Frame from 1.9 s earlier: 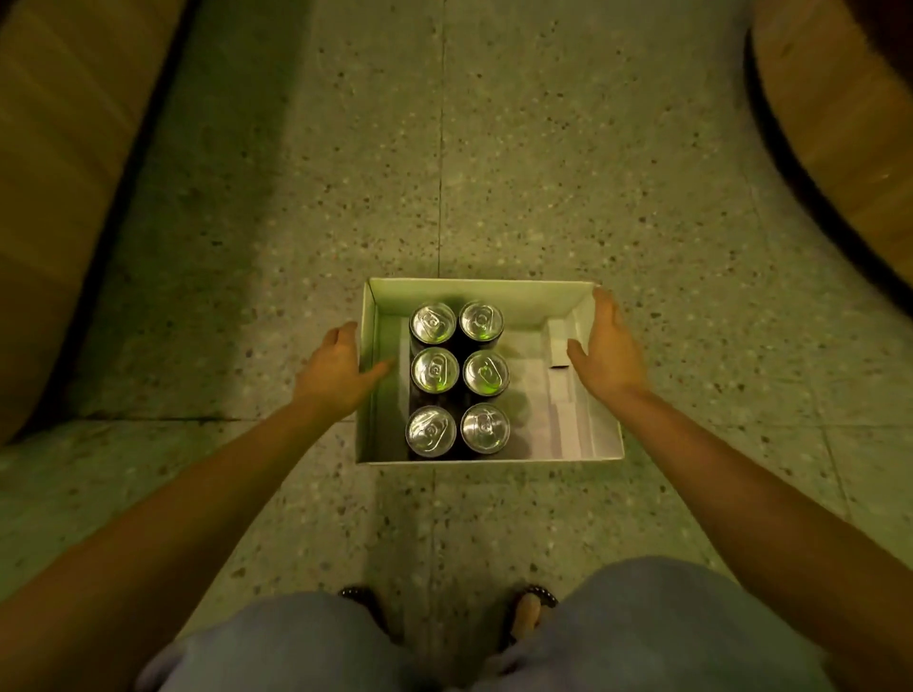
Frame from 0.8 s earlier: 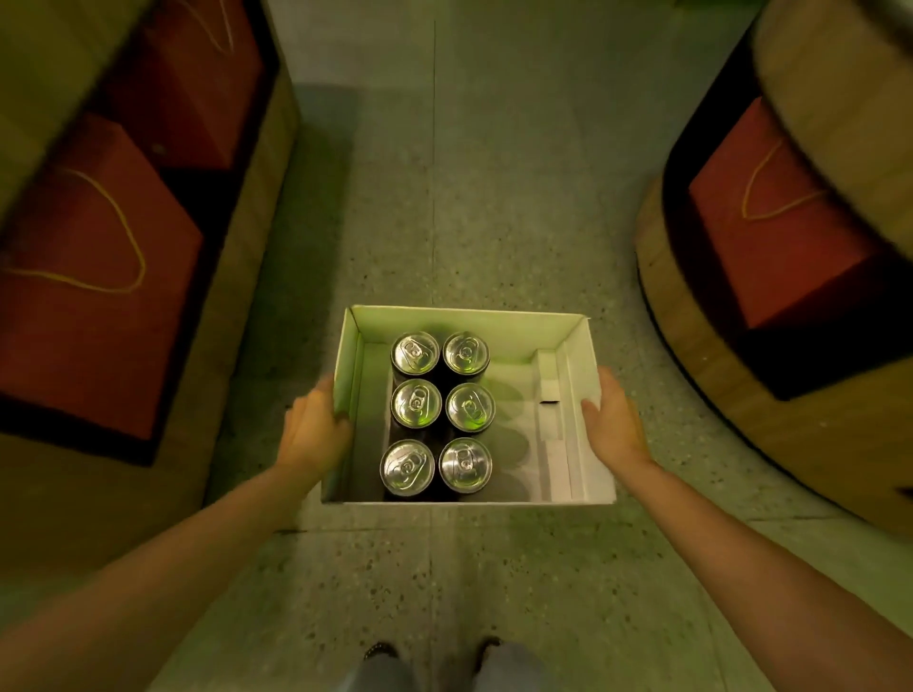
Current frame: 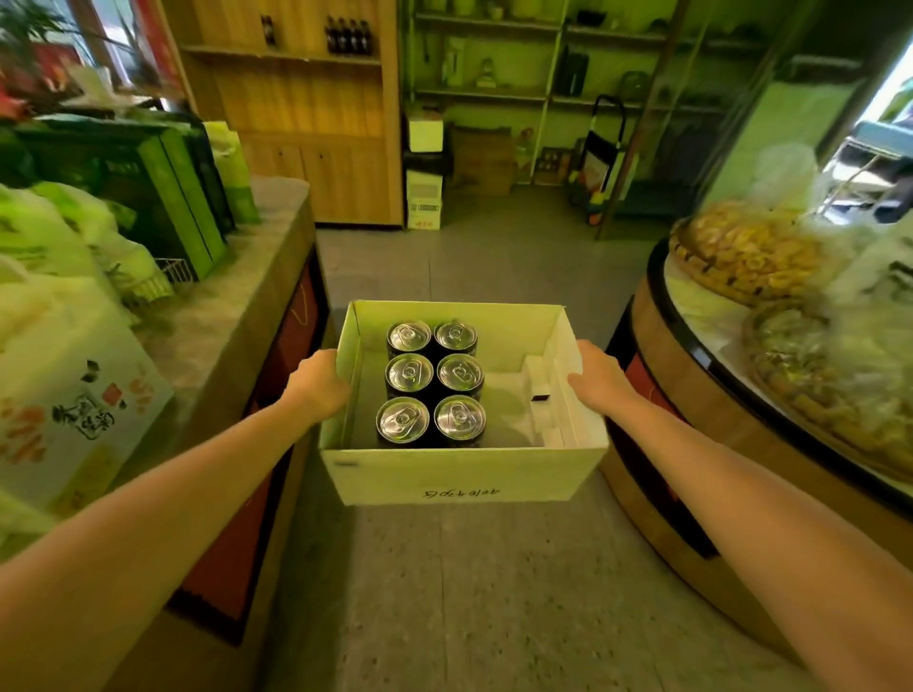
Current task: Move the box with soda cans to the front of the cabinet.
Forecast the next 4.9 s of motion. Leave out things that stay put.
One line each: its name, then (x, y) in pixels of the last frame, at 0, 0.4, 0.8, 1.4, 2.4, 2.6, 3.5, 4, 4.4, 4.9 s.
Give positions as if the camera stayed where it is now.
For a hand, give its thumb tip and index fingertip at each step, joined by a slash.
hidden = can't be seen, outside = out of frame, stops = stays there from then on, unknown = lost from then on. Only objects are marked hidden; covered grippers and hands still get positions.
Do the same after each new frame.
white cardboard box: (462, 407) (450, 309) (438, 208) (403, 136) (338, 91) (321, 84) (277, 78) (272, 100) (278, 141) (289, 200)
black Pepsi can: (409, 340) (403, 258) (399, 176) (377, 112) (314, 81) (297, 75) (259, 78) (262, 101) (270, 142) (282, 200)
black Pepsi can: (455, 340) (441, 258) (427, 175) (398, 114) (328, 79) (312, 73) (271, 76) (274, 102) (281, 143) (291, 201)
black Pepsi can: (409, 375) (405, 279) (404, 187) (379, 118) (319, 84) (303, 78) (263, 78) (260, 99) (266, 139) (278, 199)
black Pepsi can: (459, 375) (445, 278) (434, 185) (400, 118) (334, 81) (317, 75) (275, 75) (270, 98) (276, 139) (287, 199)
black Pepsi can: (402, 422) (404, 307) (405, 204) (377, 128) (322, 94) (306, 87) (266, 88) (258, 107) (264, 150) (276, 209)
black Pepsi can: (459, 421) (447, 305) (438, 201) (400, 127) (338, 88) (321, 81) (279, 82) (269, 106) (275, 148) (286, 207)
left hand: (345, 381)/(348, 374) (351, 293)/(352, 289) (361, 204)/(357, 202) (348, 130)/(348, 131) (297, 94)/(293, 93) (282, 85)/(279, 85) (244, 83)/(242, 84) (245, 107)/(246, 106) (253, 149)/(255, 149) (266, 206)/(268, 205)
right hand: (574, 370)/(570, 348) (535, 278)/(531, 269) (501, 185)/(497, 182) (453, 125)/(450, 124) (366, 80)/(361, 79) (349, 76)/(345, 75) (303, 77)/(300, 75) (300, 105)/(305, 104) (305, 146)/(310, 144) (313, 204)/(318, 203)

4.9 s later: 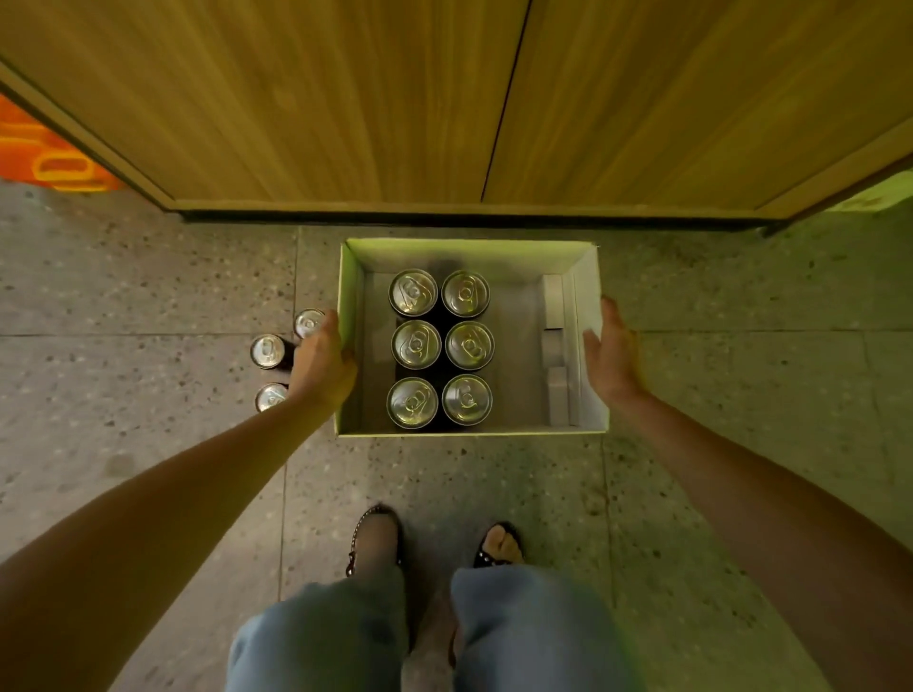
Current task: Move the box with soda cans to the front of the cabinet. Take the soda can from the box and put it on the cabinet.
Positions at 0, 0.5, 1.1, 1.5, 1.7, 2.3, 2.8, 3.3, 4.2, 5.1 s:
white cardboard box: (471, 338) (462, 362) stops
black Pepsi can: (414, 295) (421, 329) (424, 330) (424, 330) (424, 330) (425, 321) (433, 310) hidden hidden hidden
black Pepsi can: (465, 295) (457, 329) (459, 329) (459, 329) (459, 329) (461, 320) (471, 311) hidden hidden hidden
black Pepsi can: (417, 345) (424, 365) stops
black Pepsi can: (469, 345) (461, 366) stops
left hand: (345, 353)/(341, 320) (371, 369)/(370, 348) (390, 367)/(374, 338) (411, 346)/(414, 308) (409, 347)/(418, 306) (438, 345)/(432, 308) (449, 323)/(440, 285) unknown
right hand: (587, 330)/(599, 297) (543, 351)/(555, 324) (539, 347)/(565, 320) (477, 343)/(477, 311) (467, 347)/(464, 304) (451, 345)/(454, 307) (459, 323)/(464, 285) unknown

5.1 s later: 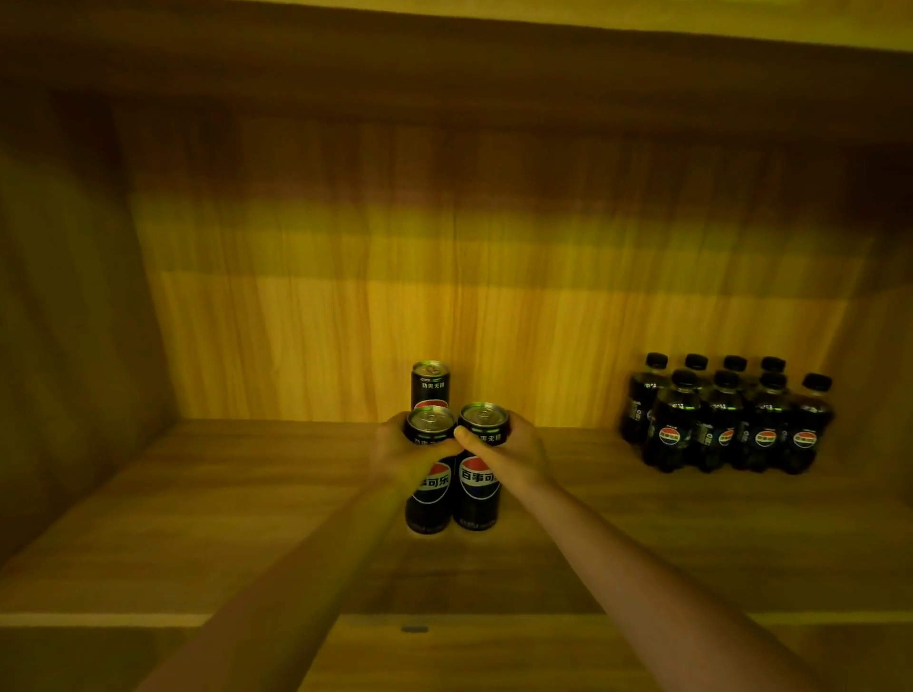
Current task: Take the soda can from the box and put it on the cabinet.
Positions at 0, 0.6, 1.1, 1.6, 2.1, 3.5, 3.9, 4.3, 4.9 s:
black Pepsi can: (429, 468) (428, 433) (427, 435) (431, 414) stops
black Pepsi can: (481, 467) (471, 431) (472, 432) (476, 414) stops
left hand: (463, 442)/(433, 419) (459, 407)/(428, 389) (436, 480)/(406, 458) (433, 478)/(384, 436) (434, 643)/(392, 518) outside outside outside outside
right hand: (452, 432)/(474, 417) (447, 402)/(469, 387) (463, 482)/(479, 459) (484, 472)/(513, 431) (464, 628)/(477, 504) outside outside outside outside

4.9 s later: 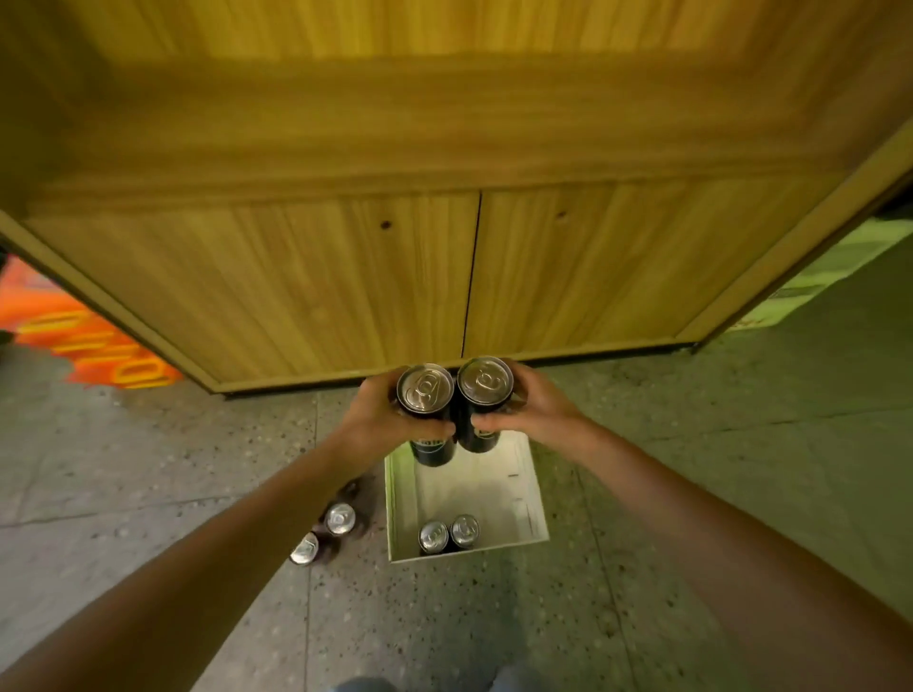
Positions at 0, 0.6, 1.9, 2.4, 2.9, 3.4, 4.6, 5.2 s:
black Pepsi can: (428, 411) hidden hidden outside outside hidden hidden hidden
black Pepsi can: (482, 402) hidden hidden outside outside hidden hidden hidden

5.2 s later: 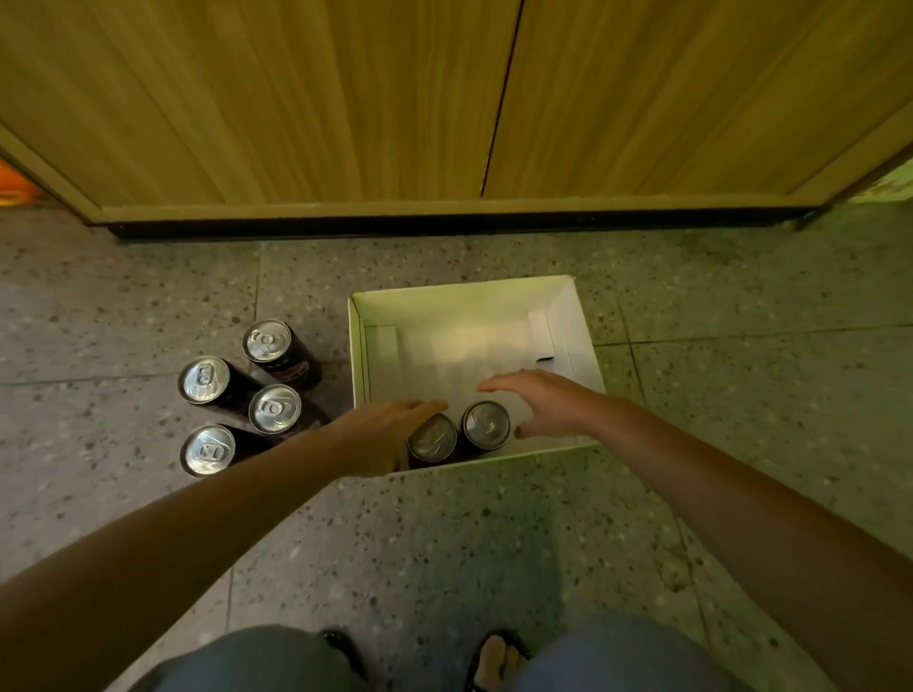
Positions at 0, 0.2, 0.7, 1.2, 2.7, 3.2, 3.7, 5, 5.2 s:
black Pepsi can: (432, 438) (431, 439) (426, 410) (418, 208) hidden hidden hidden hidden hidden
black Pepsi can: (485, 427) (478, 427) (472, 407) (531, 243) hidden hidden hidden hidden hidden
left hand: (423, 461)/(448, 396) (429, 460)/(452, 386) (445, 429)/(432, 380) (461, 312)/(450, 214) unknown
right hand: (509, 438)/(474, 386) (482, 454)/(460, 396) (464, 427)/(464, 380) (501, 300)/(504, 228) unknown

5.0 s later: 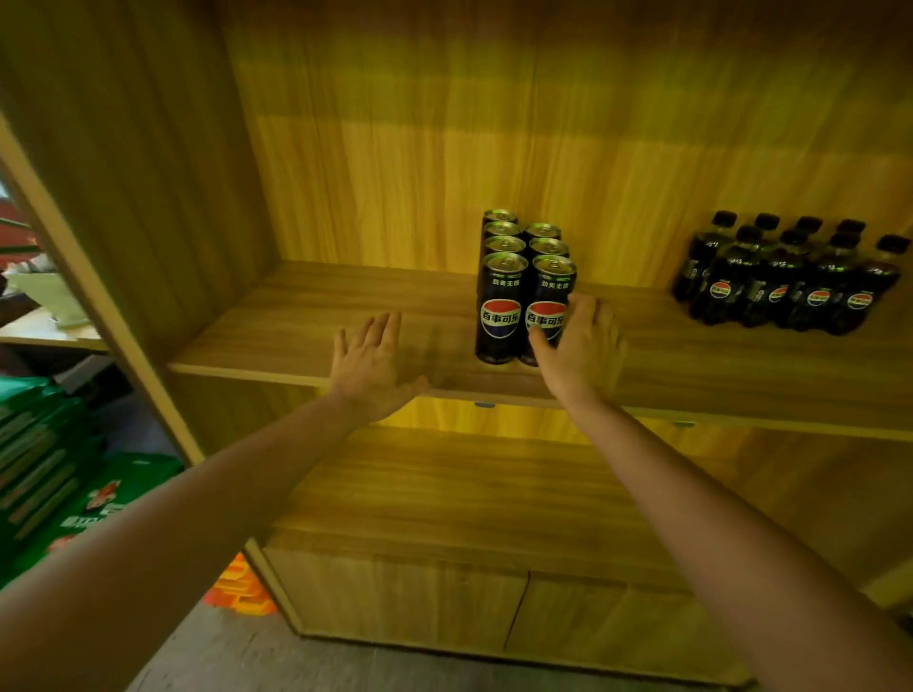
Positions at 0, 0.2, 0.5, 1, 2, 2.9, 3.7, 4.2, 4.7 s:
black Pepsi can: outside outside outside outside outside outside (449, 464) (618, 345) (628, 320)
black Pepsi can: outside outside outside outside outside outside (551, 479) (673, 343) (673, 323)
left hand: (430, 373)/(391, 306) (373, 406)/(346, 325) (281, 516)/(273, 419) outside/(277, 613) outside outside/(298, 680) (496, 454)/(490, 398) (654, 325)/(633, 295) (659, 311)/(618, 269)
right hand: (532, 327)/(570, 299) (458, 377)/(482, 323) (351, 519)/(382, 433) (341, 690)/(357, 619) outside outside/(348, 672) (535, 454)/(580, 393) (661, 323)/(675, 285) (661, 307)/(675, 272)

